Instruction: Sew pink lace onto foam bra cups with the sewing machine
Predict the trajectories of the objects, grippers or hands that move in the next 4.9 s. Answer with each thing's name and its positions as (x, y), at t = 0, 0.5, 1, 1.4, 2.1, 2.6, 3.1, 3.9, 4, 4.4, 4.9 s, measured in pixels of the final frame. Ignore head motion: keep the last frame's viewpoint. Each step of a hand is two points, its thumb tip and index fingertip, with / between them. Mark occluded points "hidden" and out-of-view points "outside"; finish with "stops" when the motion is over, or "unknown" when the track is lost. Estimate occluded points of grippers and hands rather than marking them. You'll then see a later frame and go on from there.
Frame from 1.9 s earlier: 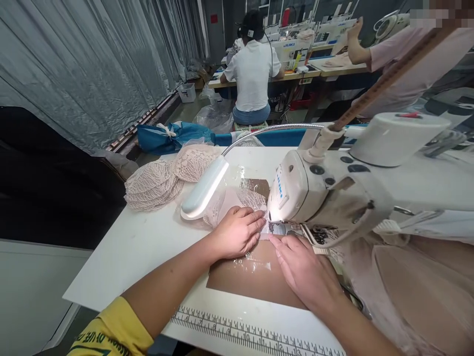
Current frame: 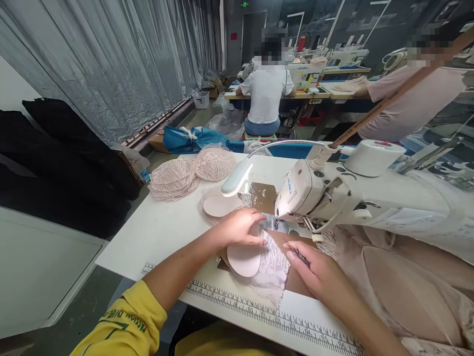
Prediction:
pink lace-covered foam bra cup: (253, 261) (252, 266) (255, 272) (254, 273) (256, 273) (256, 276) (256, 277) (258, 278) (253, 271) (256, 273) (257, 273)
dark metal thread snips: (299, 256) (287, 244) (285, 240) (289, 252) (286, 249) (285, 251) (285, 251) (289, 254) (286, 258) (287, 250) (283, 249)
left hand: (268, 247)/(268, 220) (269, 246)/(272, 234) (275, 248)/(275, 248) (277, 249)/(278, 249) (276, 249)/(276, 251) (273, 252)/(269, 253) (275, 254)/(266, 256) (258, 258)/(257, 252) (255, 251)/(252, 246) (270, 253)/(267, 251) (272, 250)/(274, 250)
right hand: (291, 250)/(283, 247) (277, 244)/(271, 236) (287, 242)/(274, 234) (280, 251)/(271, 238) (278, 249)/(270, 242) (275, 251)/(268, 243) (275, 251)/(269, 247) (274, 249)/(280, 261) (273, 251)/(278, 264) (274, 244)/(270, 247) (277, 248)/(270, 246)

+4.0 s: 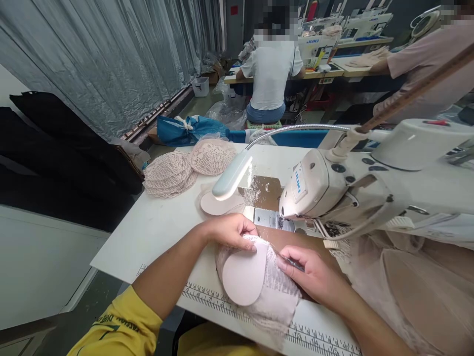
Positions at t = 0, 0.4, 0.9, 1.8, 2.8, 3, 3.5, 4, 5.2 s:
pink lace-covered foam bra cup: (254, 276) (257, 279) (258, 280) (258, 286) (271, 300) (276, 300) (268, 308) (270, 314) (291, 321)
pink lace-covered foam bra cup: (221, 202) (221, 202) (221, 202) (221, 202) (221, 202) (221, 202) (221, 202) (221, 202) (231, 261)
dark metal thread snips: (292, 262) (293, 253) (288, 252) (285, 247) (282, 253) (291, 257) (288, 265) (285, 269) (281, 251)
left hand: (257, 255)/(254, 247) (274, 258)/(270, 253) (276, 255)/(278, 253) (279, 263)/(268, 263) (265, 274)/(267, 259) (244, 246)/(250, 237) (270, 268)/(264, 265) (279, 275)/(264, 276) (255, 233)/(254, 233)
right hand: (277, 255)/(283, 268) (278, 247)/(273, 249) (281, 252)/(273, 247) (277, 247)/(272, 243) (269, 254)/(268, 251) (275, 254)/(290, 270) (274, 266)/(272, 272) (276, 268)/(265, 262) (266, 251)/(261, 241)

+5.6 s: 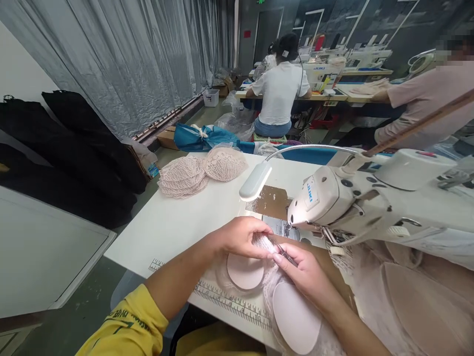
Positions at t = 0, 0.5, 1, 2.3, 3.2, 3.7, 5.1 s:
pink lace-covered foam bra cup: (298, 316) (300, 316) (299, 314) (307, 323) (307, 323) (307, 323) hidden
pink lace-covered foam bra cup: (245, 267) (253, 277) (254, 279) (253, 276) (255, 274) (254, 279) hidden
left hand: (272, 259)/(273, 239) (278, 258)/(274, 258) (278, 262)/(274, 259) (273, 257)/(270, 253) (278, 259)/(270, 256) (277, 254)/(274, 256) (196, 225)/(200, 223)
right hand: (274, 252)/(272, 260) (288, 254)/(276, 247) (280, 256)/(270, 249) (276, 251)/(271, 248) (280, 253)/(274, 253) (275, 253)/(273, 246) unknown

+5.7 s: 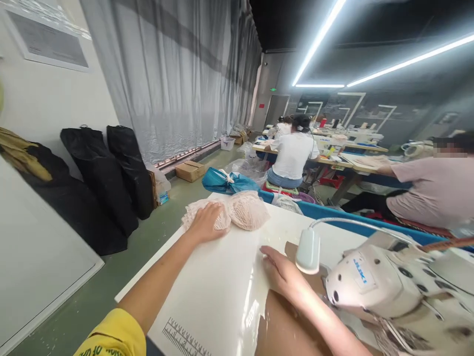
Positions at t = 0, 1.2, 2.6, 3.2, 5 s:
dark metal thread snips: (265, 256) outside hidden outside outside
small pink mesh fabric piece: hidden outside outside outside (223, 270)
left hand: (224, 231)/(224, 210) outside outside outside outside/(331, 351)
right hand: (271, 260)/(260, 250) outside unknown

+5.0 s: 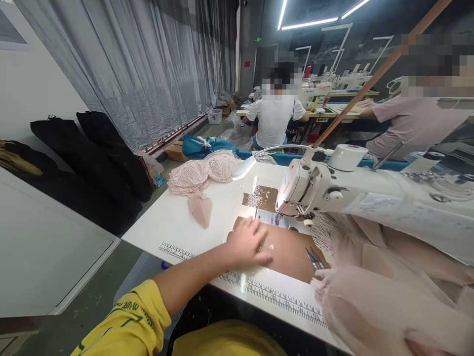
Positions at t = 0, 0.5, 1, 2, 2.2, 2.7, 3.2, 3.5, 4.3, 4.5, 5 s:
pink lace-covered foam bra cup: hidden (265, 303) (265, 319) (264, 308) (262, 308) (262, 278) (243, 304) (254, 296) (258, 297) (259, 297) (263, 301)
left hand: (274, 262)/(273, 237) (269, 355)/(292, 314) (250, 339)/(272, 327) (259, 290)/(248, 302) (259, 288)/(250, 300) (263, 307)/(267, 288) (250, 297)/(251, 279) (251, 299)/(242, 297) (252, 279)/(251, 286) (252, 279)/(251, 288) (260, 293)/(254, 292)

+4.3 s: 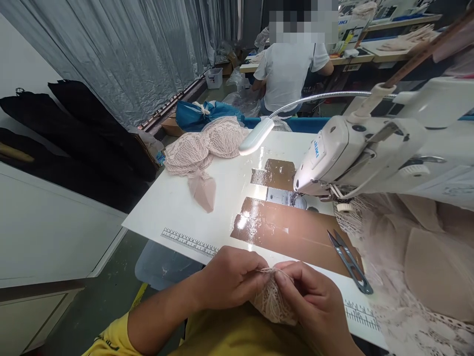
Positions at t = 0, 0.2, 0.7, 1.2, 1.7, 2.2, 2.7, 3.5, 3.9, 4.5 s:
pink lace-covered foam bra cup: (274, 297) (275, 296) (281, 300) (284, 297) (278, 281) (256, 208) (269, 220) (268, 200) (268, 198) (238, 206)
left hand: (266, 276)/(265, 282) (267, 276)/(265, 284) (276, 292)/(268, 287) (282, 292)/(271, 284) (286, 252)/(276, 258) (278, 210)/(278, 217) (294, 220)/(296, 220) (288, 207)/(293, 203) (286, 204)/(292, 195) (236, 199)/(236, 180)
right hand: (276, 272)/(278, 289) (283, 270)/(282, 282) (278, 273)/(280, 290) (282, 266)/(287, 285) (293, 244)/(292, 257) (320, 223)/(310, 226) (312, 229)/(292, 225) (310, 222)/(289, 209) (309, 222)/(290, 209) (303, 219)/(292, 211)

